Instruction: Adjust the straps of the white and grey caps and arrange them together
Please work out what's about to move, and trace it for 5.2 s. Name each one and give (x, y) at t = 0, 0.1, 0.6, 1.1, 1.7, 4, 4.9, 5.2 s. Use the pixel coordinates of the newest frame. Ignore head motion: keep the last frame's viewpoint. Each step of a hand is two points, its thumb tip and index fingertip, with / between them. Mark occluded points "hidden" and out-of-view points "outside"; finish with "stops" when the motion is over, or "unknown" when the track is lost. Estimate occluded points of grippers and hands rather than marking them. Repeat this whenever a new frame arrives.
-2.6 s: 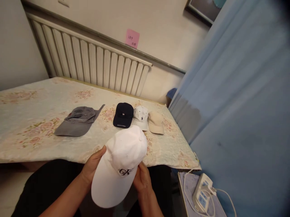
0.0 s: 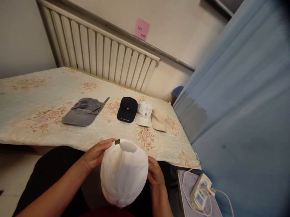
white cap with CK logo: (124, 172) (124, 174) (126, 177) (128, 177) (132, 165) (154, 133) stops
left hand: (114, 145)/(119, 143) (115, 146)/(118, 146) (117, 157)/(121, 153) (123, 153)/(122, 155) (128, 140)/(127, 143) (143, 133)/(143, 133) (141, 141)/(145, 138) (141, 142)/(145, 138)
right hand: (146, 163)/(144, 162) (146, 163)/(144, 162) (147, 161)/(146, 161) (148, 161)/(147, 160) (151, 153)/(150, 153) (167, 141)/(165, 141) (166, 142)/(163, 142) (166, 142)/(163, 143)

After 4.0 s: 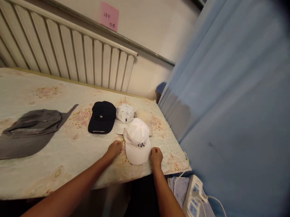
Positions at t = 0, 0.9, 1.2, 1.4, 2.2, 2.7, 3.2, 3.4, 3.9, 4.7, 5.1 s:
grey cap with Always lettering: (32, 132) (32, 132) (32, 132) (32, 132) (32, 132) (32, 132) (26, 133) (28, 133) (32, 132) (33, 133) (34, 135)
left hand: (123, 146)/(124, 146) (122, 157)/(127, 150) (122, 157)/(127, 150) (122, 157)/(128, 150) (109, 161)/(112, 156) (31, 167)/(30, 167) (19, 158)/(15, 158) (21, 156)/(17, 156) (24, 150)/(22, 149) (25, 152)/(21, 152) (24, 156)/(22, 154)
right hand: (153, 149)/(151, 149) (152, 150)/(149, 151) (152, 150)/(149, 151) (153, 150)/(149, 151) (157, 156)/(154, 156) (124, 170)/(121, 170) (119, 168)/(116, 170) stops

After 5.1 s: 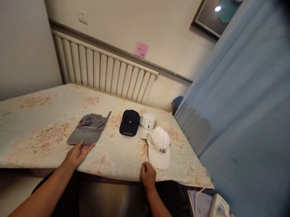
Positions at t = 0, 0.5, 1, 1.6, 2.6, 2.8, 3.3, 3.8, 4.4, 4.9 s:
grey cap with Always lettering: (89, 129) (89, 132) (92, 139) (94, 142) (112, 170) (118, 177) (119, 198) (118, 194) (123, 193) (125, 195)
left hand: (85, 142)/(85, 140) (85, 146)/(85, 145) (90, 156)/(89, 153) (84, 153)/(85, 147) (100, 188)/(107, 172) (96, 187)/(105, 175) (103, 168)/(115, 168) (101, 165)/(112, 160) (103, 185)/(119, 175) (112, 173)/(122, 167)
right hand: (145, 166)/(142, 167) (145, 166)/(142, 168) (145, 166)/(142, 168) (144, 166)/(142, 167) (135, 158)/(129, 157) (135, 168)/(135, 155) (140, 178)/(136, 164) (141, 178)/(139, 163) (145, 172)/(145, 160) (154, 165)/(149, 159)

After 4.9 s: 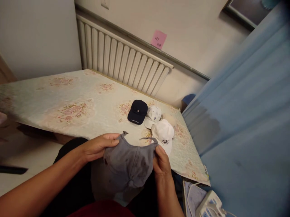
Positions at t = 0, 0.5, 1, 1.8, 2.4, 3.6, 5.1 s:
grey cap with Always lettering: (129, 164) (134, 133) (131, 140) (130, 142) stops
left hand: (121, 143)/(129, 142) (135, 121)/(135, 122) (132, 139)/(130, 141) (134, 145)/(132, 142) (134, 145)/(134, 143) (131, 142)/(131, 138) (132, 144)/(133, 141)
right hand: (156, 147)/(152, 142) (154, 123)/(155, 121) (142, 138)/(142, 137) (134, 142)/(137, 141) (136, 141)/(137, 140) (139, 142)/(138, 143) (133, 142)/(134, 142)

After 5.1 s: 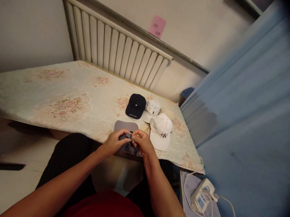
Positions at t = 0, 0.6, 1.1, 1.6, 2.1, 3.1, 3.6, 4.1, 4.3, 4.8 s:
left hand: (130, 139)/(132, 136) (128, 136)/(130, 137) (127, 134)/(129, 137) (133, 135)/(129, 139) (131, 137)/(126, 140) (130, 137)/(124, 140) (132, 140)/(128, 141) (131, 144)/(130, 141) stops
right hand: (132, 137)/(133, 137) (134, 137)/(134, 134) (135, 139)/(136, 134) (133, 140)/(133, 136) (134, 142)/(133, 138) (133, 143)/(132, 139) (132, 145)/(132, 138) (134, 139)/(134, 139) (135, 137)/(134, 140) (136, 139)/(136, 139)

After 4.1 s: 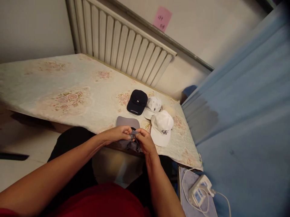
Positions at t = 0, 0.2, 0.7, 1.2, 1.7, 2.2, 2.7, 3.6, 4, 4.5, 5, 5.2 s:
left hand: (132, 139)/(131, 135) (133, 137)/(131, 137) (133, 137)/(131, 137) (133, 136)/(131, 137) (133, 136)/(130, 137) (133, 137)/(132, 137) (134, 140)/(133, 136) (133, 140)/(132, 137) (133, 136)/(131, 137) (131, 137)/(129, 138) (129, 139)/(126, 139) (127, 138)/(124, 139)
right hand: (135, 135)/(135, 134) (136, 132)/(135, 135) (136, 134)/(137, 134) (137, 132)/(138, 132) (136, 135)/(136, 134) (136, 137)/(136, 136) (136, 137)/(136, 137) (134, 139)/(135, 137) (132, 140)/(133, 136) (131, 141)/(130, 139) (132, 143)/(131, 140) (132, 144)/(131, 140)

